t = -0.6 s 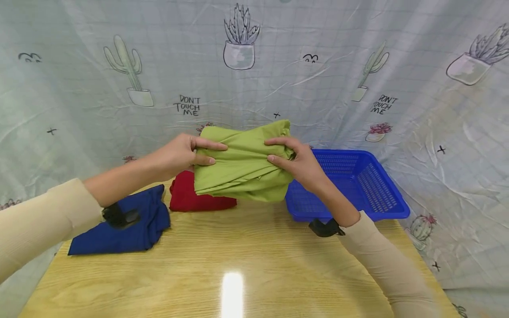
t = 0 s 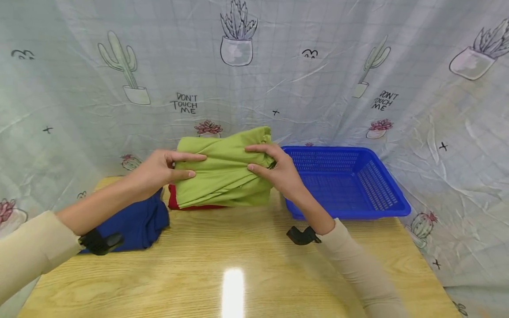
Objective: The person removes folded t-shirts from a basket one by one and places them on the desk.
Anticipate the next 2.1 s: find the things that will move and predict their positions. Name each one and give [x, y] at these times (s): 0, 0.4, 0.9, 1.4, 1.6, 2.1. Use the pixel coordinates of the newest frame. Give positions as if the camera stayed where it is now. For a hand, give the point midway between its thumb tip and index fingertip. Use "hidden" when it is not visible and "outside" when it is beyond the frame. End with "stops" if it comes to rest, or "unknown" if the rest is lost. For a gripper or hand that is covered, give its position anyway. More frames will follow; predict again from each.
folded lime green t-shirt: [225, 169] [213, 180] [208, 205] [207, 227] [207, 227] hidden
left hand: [199, 167] [188, 177] [186, 204] [184, 216] [185, 218] unknown
right hand: [245, 158] [233, 167] [224, 191] [231, 214] [232, 216] unknown

